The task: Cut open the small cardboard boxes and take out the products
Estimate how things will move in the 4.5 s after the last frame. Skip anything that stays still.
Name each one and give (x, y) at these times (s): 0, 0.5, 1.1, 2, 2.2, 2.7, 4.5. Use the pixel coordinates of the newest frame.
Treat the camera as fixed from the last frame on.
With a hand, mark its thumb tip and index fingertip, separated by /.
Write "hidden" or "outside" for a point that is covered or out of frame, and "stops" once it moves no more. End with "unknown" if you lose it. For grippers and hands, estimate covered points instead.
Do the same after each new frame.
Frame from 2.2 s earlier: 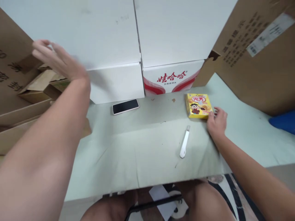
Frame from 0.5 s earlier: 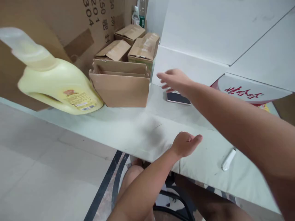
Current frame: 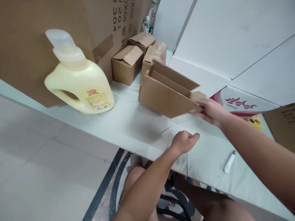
narrow empty brown carton: (170, 91) outside (282, 126) (275, 118) stops
cardboard box with green print: (154, 56) (154, 56) (154, 56) (154, 56) (154, 56) (153, 67) (233, 151)
white utility knife: (230, 162) (230, 162) (230, 162) (230, 162) (230, 162) (230, 162) outside
left hand: (199, 135)/(188, 143) (207, 140)/(197, 143) (212, 135)/(202, 137) (203, 131)/(192, 137) (191, 128)/(181, 136) (181, 122)/(173, 131) (208, 142)/(205, 129)
right hand: (192, 104)/(191, 101) outside outside (214, 109)/(211, 110) (172, 90)/(170, 86) (161, 66)/(157, 66) outside/(259, 168)

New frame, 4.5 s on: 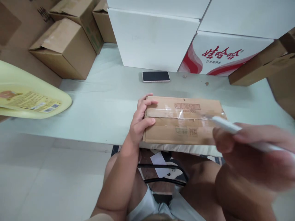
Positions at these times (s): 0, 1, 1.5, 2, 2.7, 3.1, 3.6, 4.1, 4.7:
cardboard box with green print: (183, 121) (182, 122) (185, 121) (186, 122) (195, 137) (208, 135) (203, 123) (203, 128) (204, 124)
white utility knife: (249, 136) (252, 136) (250, 121) (255, 122) (268, 125) hidden hidden hidden hidden
pale blue and white product box: hidden hidden hidden hidden (185, 122) (185, 122) (185, 122) (184, 121) (191, 118)
left hand: (155, 118)/(157, 104) (157, 121)/(159, 109) (155, 117)/(149, 102) (160, 122)/(147, 115) (186, 139)/(173, 132) (235, 140)/(218, 125) (214, 128)/(193, 130) (197, 136)/(184, 110) (198, 111)/(189, 113)
right hand: (242, 144)/(202, 136) (221, 126)/(207, 128) (238, 114)/(236, 107) (236, 120)/(224, 120) (248, 156)/(211, 146) (264, 156)/(252, 154) (254, 137)/(267, 145) (260, 139)/(266, 147) (260, 140)/(266, 144)

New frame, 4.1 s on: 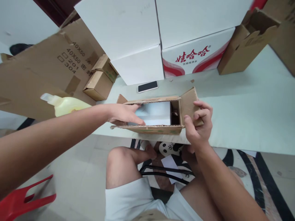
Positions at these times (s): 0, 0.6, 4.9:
cardboard box with green print: (154, 115) (154, 113) (125, 88)
pale blue and white product box: (153, 114) (155, 111) (183, 119)
left hand: (144, 119)/(143, 106) (143, 104)/(136, 106) (149, 107)/(153, 89)
right hand: (188, 116)/(193, 122) (184, 117)/(189, 119) (191, 145)/(178, 135)

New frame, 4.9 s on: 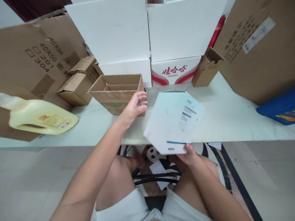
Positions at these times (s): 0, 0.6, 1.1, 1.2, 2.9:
pale blue and white product box: (173, 122) (167, 57) (188, 87) (197, 89) (200, 77)
left hand: (151, 108)/(150, 94) (157, 77)/(159, 67) unknown
right hand: (184, 141)/(171, 136) (174, 78)/(178, 65) (203, 94)/(205, 92) (215, 98)/(217, 96) (222, 77)/(218, 81)

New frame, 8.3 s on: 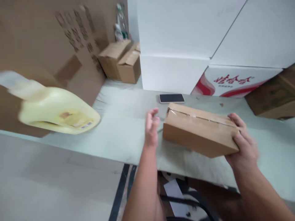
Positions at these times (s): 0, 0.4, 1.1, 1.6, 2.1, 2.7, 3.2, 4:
white utility knife: hidden hidden (285, 149) outside outside (291, 162) (291, 162) (279, 161)
plain brown cardboard box: (201, 130) (230, 136) (228, 139) (226, 138) (227, 138) (228, 137) (226, 136) (223, 138)
left hand: (158, 118)/(159, 113) (194, 127)/(189, 113) (191, 128)/(191, 121) (196, 131)/(189, 125) (202, 135)/(192, 126) stops
right hand: (233, 134)/(223, 127) (258, 139)/(244, 138) (284, 145)/(275, 134) outside/(265, 148) (251, 148)/(244, 146) (253, 149)/(244, 145) (252, 149)/(243, 145) (245, 147)/(237, 144)

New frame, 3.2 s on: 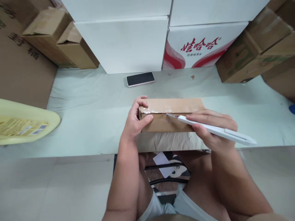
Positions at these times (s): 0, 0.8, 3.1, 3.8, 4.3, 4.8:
white utility knife: (214, 130) (207, 129) hidden (196, 142) hidden hidden
plain brown cardboard box: (172, 114) (171, 115) (176, 119) (176, 112) (102, 99) (101, 97)
white Super Meal box: hidden hidden (165, 111) (181, 91) (204, 98) (190, 112)
left hand: (154, 116)/(146, 107) (153, 118)/(145, 108) (139, 114)/(132, 112) (130, 111)/(127, 123) (65, 118)/(81, 129) unknown
right hand: (189, 123)/(183, 121) (185, 122)/(178, 120) (188, 112)/(180, 110) (202, 111)/(190, 74) (219, 114)/(206, 102) (183, 122)/(171, 127)

